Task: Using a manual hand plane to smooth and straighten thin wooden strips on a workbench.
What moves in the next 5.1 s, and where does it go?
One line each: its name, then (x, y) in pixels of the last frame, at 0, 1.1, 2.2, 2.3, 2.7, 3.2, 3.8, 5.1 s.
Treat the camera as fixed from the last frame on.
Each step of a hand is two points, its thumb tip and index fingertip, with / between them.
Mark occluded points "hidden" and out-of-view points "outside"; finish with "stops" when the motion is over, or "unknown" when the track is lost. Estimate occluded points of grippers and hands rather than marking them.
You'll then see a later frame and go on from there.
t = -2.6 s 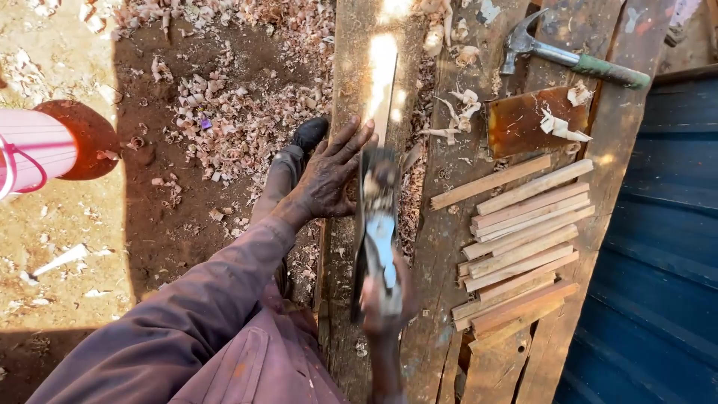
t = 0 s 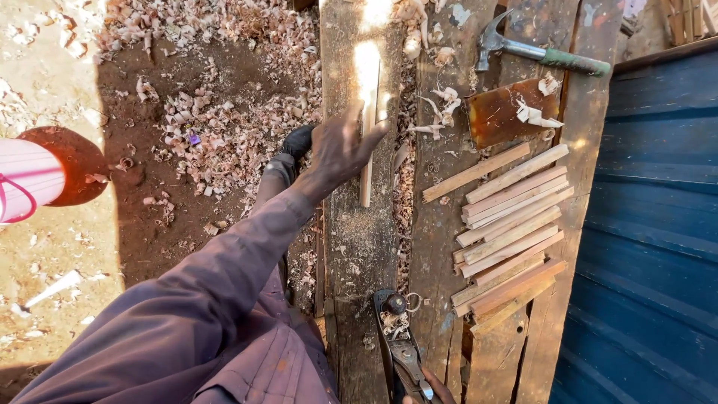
metal hand plane: (402, 350) (403, 85) (386, 79) (375, 148) (376, 148) (403, 88) (369, 251) hidden
pale flat wooden strip: (369, 129) (364, 121) (358, 122) (358, 121) (358, 122) (356, 126) (358, 118) hidden
left hand: (383, 127)/(366, 101) (367, 215)/(364, 134) (361, 212)/(360, 137) (359, 214)/(359, 136) (366, 213)/(361, 139) (356, 210)/(358, 144) (349, 144)/(351, 163) unknown
right hand: (406, 391)/(419, 367) (391, 71)/(407, 48) (391, 89)/(399, 72) (386, 171)/(395, 162) (384, 182)/(400, 156) (414, 107)/(429, 84) (372, 301)/(398, 265) unknown

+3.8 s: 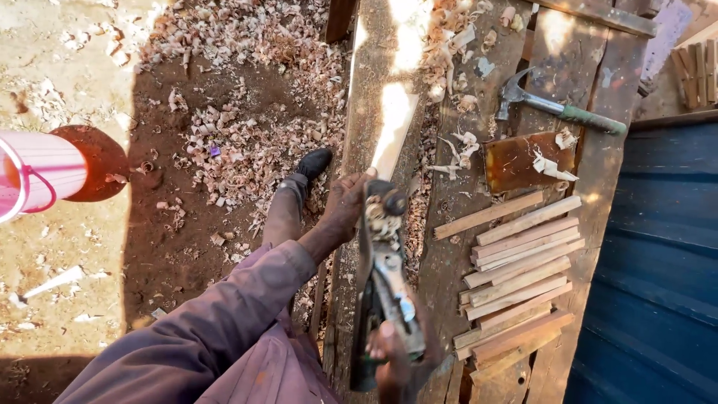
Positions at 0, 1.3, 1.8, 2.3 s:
metal hand plane: (385, 281) hidden hidden (352, 247)
pale flat wooden strip: (387, 151) hidden hidden (365, 143)

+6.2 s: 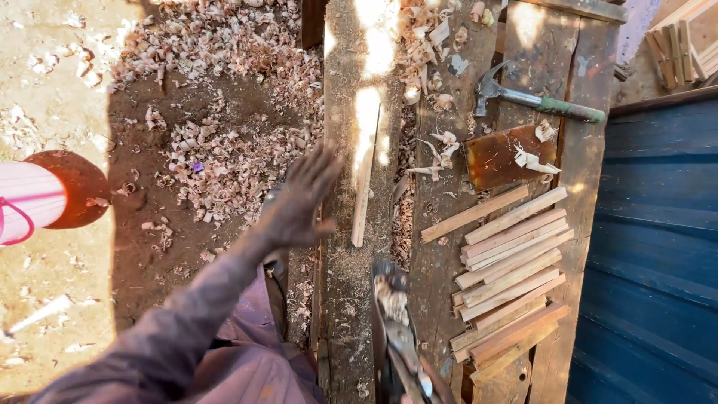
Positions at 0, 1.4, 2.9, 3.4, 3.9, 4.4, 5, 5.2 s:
metal hand plane: (399, 337) (360, 283) (373, 190) (377, 173) (370, 223) (374, 179) (402, 198) (394, 282)
pale flat wooden strip: (365, 168) (362, 155) (359, 160) (356, 170) (360, 150) (356, 167) (355, 170) (350, 170)
left hand: (332, 220)/(339, 156) (353, 213)/(364, 169) (364, 245)/(360, 171) (360, 247)/(359, 172) (352, 245)/(354, 178) (361, 249)/(358, 178) (347, 253)/(355, 181) (346, 249)/(337, 159)
right hand: (419, 387)/(421, 357) (347, 328)/(370, 299) (386, 210)/(388, 204) (389, 200)/(402, 176) (381, 261)/(398, 239) (378, 211)/(394, 183) (407, 225)/(426, 197) (400, 317)/(423, 280)

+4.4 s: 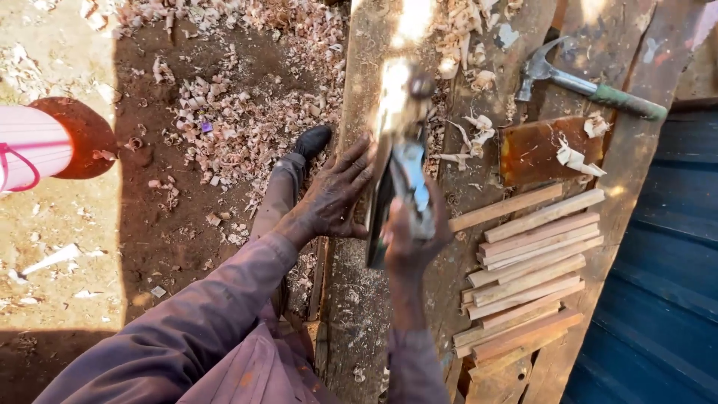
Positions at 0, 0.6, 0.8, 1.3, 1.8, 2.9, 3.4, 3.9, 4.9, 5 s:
metal hand plane: (402, 171) (433, 197) (414, 289) (400, 295) (360, 306) (346, 282) (433, 97) (341, 269) (335, 277) (335, 280)
pale flat wooden strip: (380, 151) (378, 156) (375, 160) (358, 144) (374, 143) (372, 133) (372, 147) (355, 133) (365, 135) (361, 135)
left hand: (378, 243)/(381, 164) (361, 245)/(378, 169) (364, 249)/(361, 144) (332, 154)/(366, 160) (357, 161)/(350, 185) (340, 154)/(335, 180) (350, 161)/(350, 182) (332, 179)/(342, 188) (347, 165)/(350, 187) (348, 168)/(353, 187)
right hand: (403, 207)/(424, 177) (437, 230)/(460, 198) (418, 330)/(446, 290) (404, 346)/(430, 298) (356, 366)/(378, 317) (353, 346)/(380, 300) (446, 112)/(458, 83) (340, 341)/(374, 289) (340, 340)/(365, 301) (344, 344)/(358, 300)

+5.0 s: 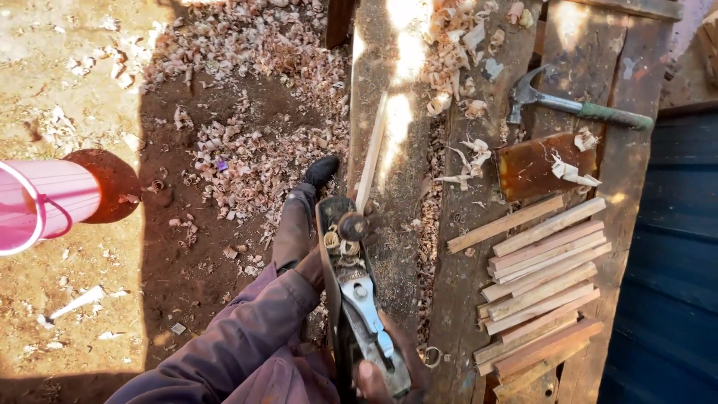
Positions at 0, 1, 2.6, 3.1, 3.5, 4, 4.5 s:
metal hand plane: (357, 301) (411, 332) hidden (449, 320) hidden hidden hidden
pale flat wooden strip: (369, 166) (373, 183) (461, 116) outside outside outside outside
left hand: (359, 197)/(365, 214) (360, 193)/(370, 219) (450, 130)/(439, 147) outside/(369, 2) outside outside outside
right hand: (369, 360)/(379, 318) (433, 365)/(443, 328) unknown

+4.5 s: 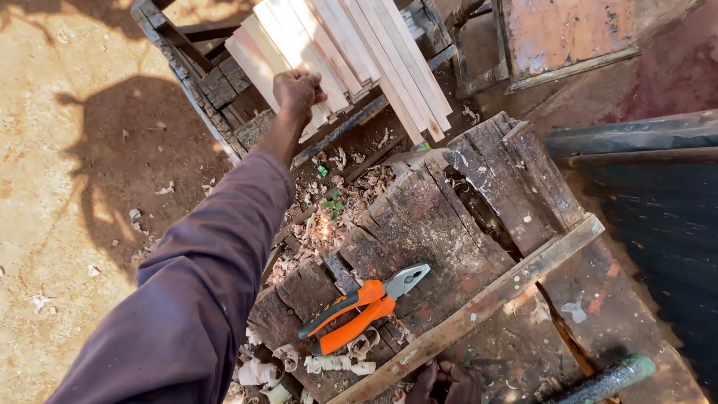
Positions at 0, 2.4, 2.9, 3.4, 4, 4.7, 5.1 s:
right hand: (434, 357)/(426, 373) outside outside outside outside outside outside

